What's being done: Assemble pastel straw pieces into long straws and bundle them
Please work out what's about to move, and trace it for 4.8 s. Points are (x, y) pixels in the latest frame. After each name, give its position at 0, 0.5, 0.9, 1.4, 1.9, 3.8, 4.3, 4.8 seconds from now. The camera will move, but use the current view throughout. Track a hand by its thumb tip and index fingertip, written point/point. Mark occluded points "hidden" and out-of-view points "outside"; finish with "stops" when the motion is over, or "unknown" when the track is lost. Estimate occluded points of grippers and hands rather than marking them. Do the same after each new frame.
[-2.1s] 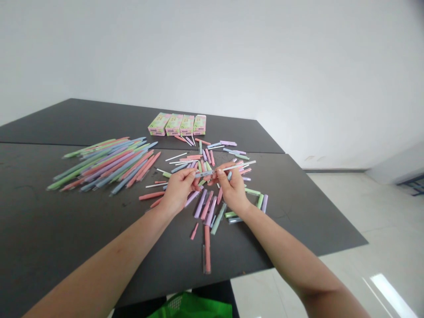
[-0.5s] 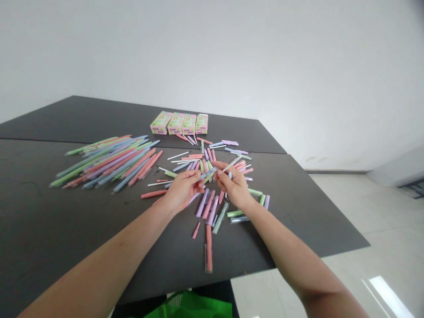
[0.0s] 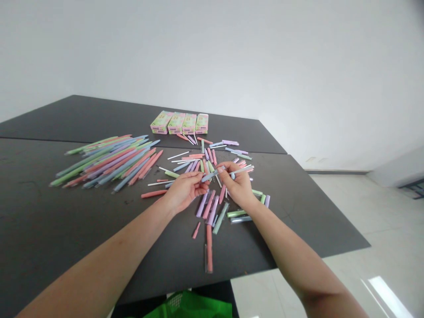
light blue pen barrel: (209, 176) (215, 180) (220, 184) (223, 179) (222, 180) (225, 176) stops
white pen refill: (240, 171) (239, 168) (238, 166) (232, 168) (231, 169) (236, 168) stops

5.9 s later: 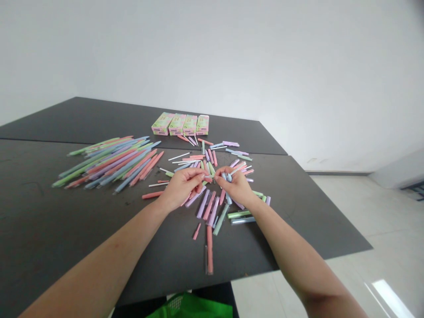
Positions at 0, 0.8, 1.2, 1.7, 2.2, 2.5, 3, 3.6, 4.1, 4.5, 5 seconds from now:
light blue pen barrel: (224, 178) (222, 177) (223, 177) (226, 193) (223, 170) (222, 168) (215, 170) (214, 172) stops
white pen refill: (236, 169) (235, 170) (235, 170) (236, 170) (246, 167) (246, 167) (241, 167) stops
left hand: (207, 177)/(210, 178) (208, 176)/(212, 176) (208, 176)/(212, 177) (208, 177)/(211, 174) (206, 175)/(208, 171) (205, 175)/(208, 170) (204, 173)/(205, 169) (205, 176)/(203, 173) (205, 176)/(203, 176) stops
right hand: (216, 178)/(216, 180) (213, 179)/(213, 179) (213, 178)/(213, 180) (215, 173)/(213, 179) (231, 158)/(226, 165) (229, 159)/(226, 165) (224, 164)/(224, 170) (223, 167)/(224, 171) stops

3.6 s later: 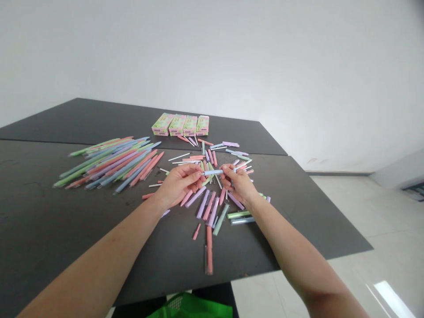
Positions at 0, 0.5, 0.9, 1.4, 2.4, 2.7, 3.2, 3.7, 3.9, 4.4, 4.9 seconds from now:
light blue pen barrel: (214, 172) (213, 173) (213, 174) (212, 174) (210, 174) (207, 174) (201, 171) (197, 169) (196, 169) (197, 167) (197, 174)
white pen refill: (241, 167) (241, 167) (241, 167) (241, 167) (236, 168) (232, 168) (229, 168) (216, 164) (213, 165) (219, 171) (222, 166)
light blue tapered pen tip section: hidden hidden hidden hidden (228, 185) (227, 187) (232, 185) (230, 175) (230, 173) (234, 176) (240, 176)
left hand: (205, 176)/(203, 174) (205, 176)/(203, 176) (204, 176)/(201, 176) (205, 178)/(201, 178) (205, 178)/(200, 173) (207, 180)/(210, 173) (200, 169)/(203, 165) (198, 165)/(203, 164) (198, 165)/(202, 165) (201, 168)/(205, 166) (205, 175)/(209, 171)
right hand: (223, 167)/(224, 171) (222, 167)/(224, 171) (222, 167)/(223, 171) (222, 168)/(223, 172) (219, 169)/(220, 174) (216, 171)/(218, 180) (220, 176)/(220, 173) (218, 173)/(216, 170) (219, 172)/(221, 168) (220, 172)/(216, 176) (240, 157)/(232, 160)

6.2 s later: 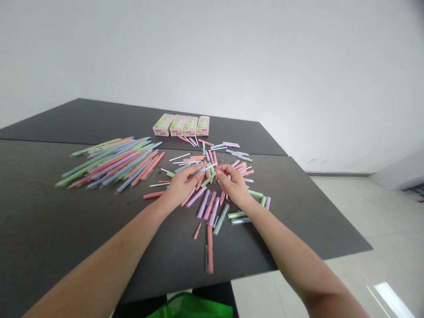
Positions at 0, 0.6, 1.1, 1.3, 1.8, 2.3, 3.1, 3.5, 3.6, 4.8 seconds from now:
right hand: (216, 175)/(212, 176) (203, 194)/(198, 195) (201, 195)/(201, 194) (203, 193)/(202, 194) (226, 167)/(223, 164) (227, 166)/(222, 164) (226, 167)/(223, 165) (225, 169)/(222, 166) (225, 169)/(222, 167) (223, 172)/(220, 170)

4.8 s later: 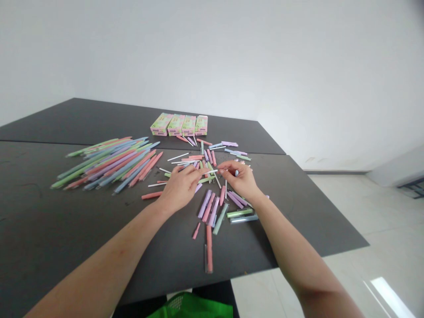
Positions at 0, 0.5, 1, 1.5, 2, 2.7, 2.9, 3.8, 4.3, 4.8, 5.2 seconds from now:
light blue tapered pen tip section: (237, 173) (236, 173) (237, 167) (235, 167) (234, 162) (230, 163) (230, 163) (212, 173) (213, 174) (214, 173) (218, 172)
right hand: (221, 171)/(219, 169) (219, 173)/(218, 171) (232, 164)/(230, 160) (242, 152)/(236, 162) (246, 151)/(237, 159) (241, 154)/(233, 160) (240, 154)/(233, 161) (219, 168)/(219, 170) (217, 172)/(218, 171) (217, 174)/(215, 172) (218, 176)/(217, 172)

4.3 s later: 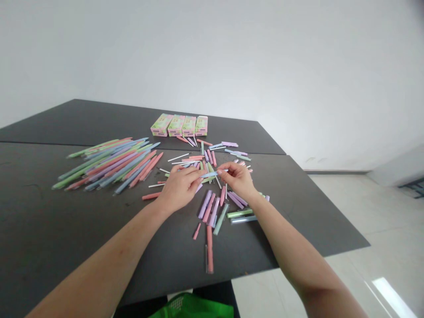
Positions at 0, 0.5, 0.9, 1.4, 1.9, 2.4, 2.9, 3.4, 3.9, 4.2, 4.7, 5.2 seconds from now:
right hand: (217, 172)/(218, 172) (217, 174)/(216, 172) (219, 176)/(217, 172) (218, 174)/(217, 178) (218, 176)/(216, 176) (217, 176)/(217, 175) (219, 169)/(221, 183) (217, 176)/(218, 173) (219, 169)/(222, 184) (217, 177)/(218, 172) (220, 169)/(222, 183) (221, 173)/(219, 169)

